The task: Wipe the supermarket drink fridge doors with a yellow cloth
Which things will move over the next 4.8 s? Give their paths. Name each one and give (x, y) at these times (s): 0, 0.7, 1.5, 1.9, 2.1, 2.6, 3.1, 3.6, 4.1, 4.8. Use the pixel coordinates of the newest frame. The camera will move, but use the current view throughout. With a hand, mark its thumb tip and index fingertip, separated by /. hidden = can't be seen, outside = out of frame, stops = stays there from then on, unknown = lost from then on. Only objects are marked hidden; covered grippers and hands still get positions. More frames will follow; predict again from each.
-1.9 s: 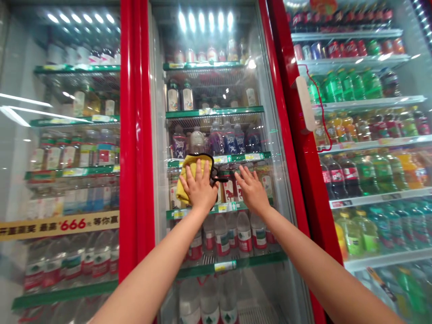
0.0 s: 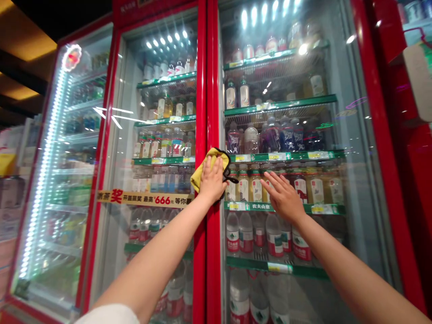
yellow cloth with black trim: (210, 169) (213, 168) (222, 157) (233, 152) (263, 171) (274, 170) (290, 172) (309, 167) (328, 165) (353, 145)
left hand: (226, 182)/(222, 160) (231, 181)/(225, 159) (236, 163)/(228, 147) (248, 158)/(238, 144) (275, 184)/(281, 167) (283, 185)/(296, 165) (298, 185)/(318, 170) (313, 180)/(342, 167) (334, 180)/(368, 165) (364, 162)/(393, 141)
right hand: (271, 193)/(260, 182) (272, 193)/(260, 181) (285, 183)/(267, 179) (313, 172)/(295, 168) (322, 180)/(305, 173) (351, 185)/(326, 178) (375, 189)/(349, 184) (399, 186)/(367, 179) (416, 186)/(383, 179) outside/(408, 137)

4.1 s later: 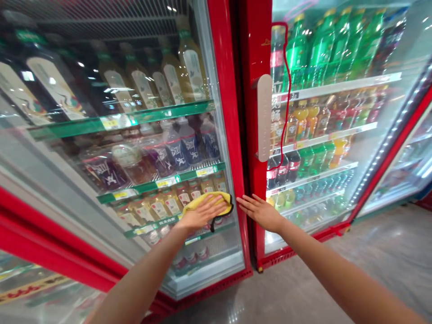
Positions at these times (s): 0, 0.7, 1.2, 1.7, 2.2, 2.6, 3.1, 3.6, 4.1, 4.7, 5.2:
yellow cloth with black trim: (208, 205) (226, 183) (219, 193) (217, 194) (200, 193) (178, 204) (163, 210) (117, 216) (90, 230) (77, 250) (30, 256)
left hand: (211, 219)/(229, 208) (230, 198)/(245, 184) (225, 205)/(239, 190) (222, 207)/(236, 189) (209, 208)/(218, 189) (186, 214)/(196, 196) (172, 223)/(184, 206) (142, 223)/(136, 201) (119, 229)/(102, 213) (108, 253)/(71, 233) (78, 255)/(33, 235)
right hand: (250, 213)/(239, 208) (261, 204)/(248, 193) (269, 199)/(254, 184) (264, 188)/(250, 172) (246, 194)/(228, 178) (241, 199)/(219, 190) (237, 202)/(222, 192) (176, 220)/(154, 213) (175, 223)/(153, 215) (129, 230)/(111, 224) (122, 229)/(108, 223)

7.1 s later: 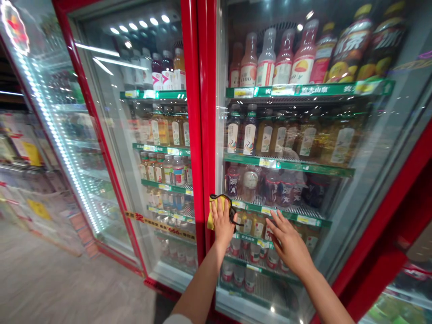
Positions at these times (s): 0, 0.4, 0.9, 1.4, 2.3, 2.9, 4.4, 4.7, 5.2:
yellow cloth with black trim: (220, 211) (230, 207) (240, 213) (245, 213) (252, 211) (281, 215) (314, 217) (324, 222) (333, 216)
left hand: (234, 212)/(228, 198) (245, 215)/(244, 200) (251, 221)/(256, 211) (258, 221)/(260, 210) (267, 216)/(261, 201) (295, 227)/(298, 212) (327, 232)/(343, 220) (334, 240)/(355, 231) (342, 233)/(367, 222)
right hand: (274, 234)/(263, 220) (279, 237)/(267, 221) (288, 248)/(273, 225) (299, 252)/(282, 229) (323, 255)/(303, 231) (340, 256)/(323, 233) (392, 265)/(368, 234) (401, 267)/(372, 239) (411, 270)/(383, 240)

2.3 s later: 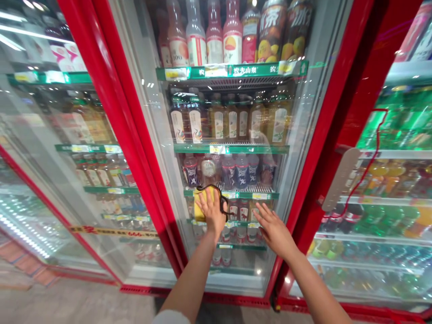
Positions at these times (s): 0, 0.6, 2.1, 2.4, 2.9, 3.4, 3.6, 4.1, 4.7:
yellow cloth with black trim: (208, 202) (235, 201) (262, 197) (271, 199) (277, 192) (283, 183) (282, 196) (276, 195) (270, 180)
left hand: (223, 203)/(217, 191) (247, 209)/(249, 195) (273, 207)/(283, 195) (279, 212)/(292, 202) (284, 205)/(299, 193) (292, 196)/(305, 182) (291, 205)/(304, 193) (292, 200)/(295, 185) (283, 188)/(290, 174)
right hand: (267, 227)/(251, 212) (279, 225)/(267, 209) (312, 223)/(297, 203) (318, 223)/(300, 206) (323, 224)/(307, 206) (327, 217)/(316, 196) (327, 213)/(317, 194) (329, 207)/(320, 190) (317, 193)/(309, 178)

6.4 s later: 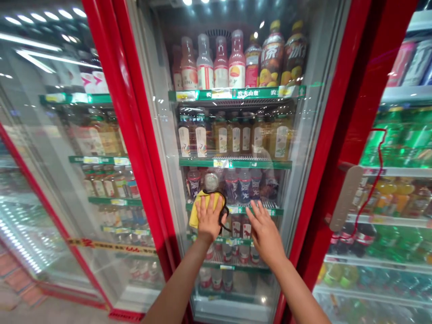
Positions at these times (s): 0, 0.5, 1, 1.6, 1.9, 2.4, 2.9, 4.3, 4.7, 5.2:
yellow cloth with black trim: (208, 209) (194, 209) (182, 205) (171, 193) (174, 207) (150, 193) (146, 179) (171, 188) (195, 189) (210, 180)
left hand: (221, 210)/(219, 195) (209, 214)/(208, 199) (198, 206)/(196, 190) (186, 193)/(177, 177) (182, 219)/(185, 200) (165, 196)/(160, 176) (164, 180)/(155, 163) (189, 189)/(182, 173) (209, 195)/(211, 180) (224, 186)/(225, 170)
right hand: (258, 228)/(244, 207) (237, 225)/(222, 205) (227, 223)/(210, 204) (216, 221)/(200, 202) (208, 223)/(191, 206) (208, 216)/(193, 198) (210, 214)/(195, 196) (230, 216)/(219, 200) (241, 212)/(231, 195) (258, 207)/(250, 190)

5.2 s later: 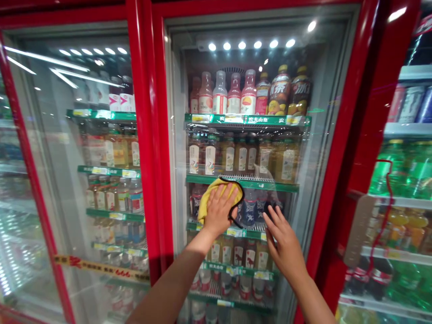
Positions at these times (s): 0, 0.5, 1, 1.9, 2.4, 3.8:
yellow cloth with black trim: (220, 199) (241, 195) (260, 193) (286, 189) (300, 191) (311, 197)
left hand: (233, 206)/(236, 189) (254, 205)/(260, 187) (273, 204)/(283, 188) (299, 200)/(311, 183) (308, 199)/(323, 183) (325, 206)/(337, 191)
right hand: (270, 232)/(262, 213) (288, 231)/(279, 212) (301, 231)/(290, 210) (323, 233)/(313, 210) (339, 232)/(330, 210) (367, 222)/(361, 200)

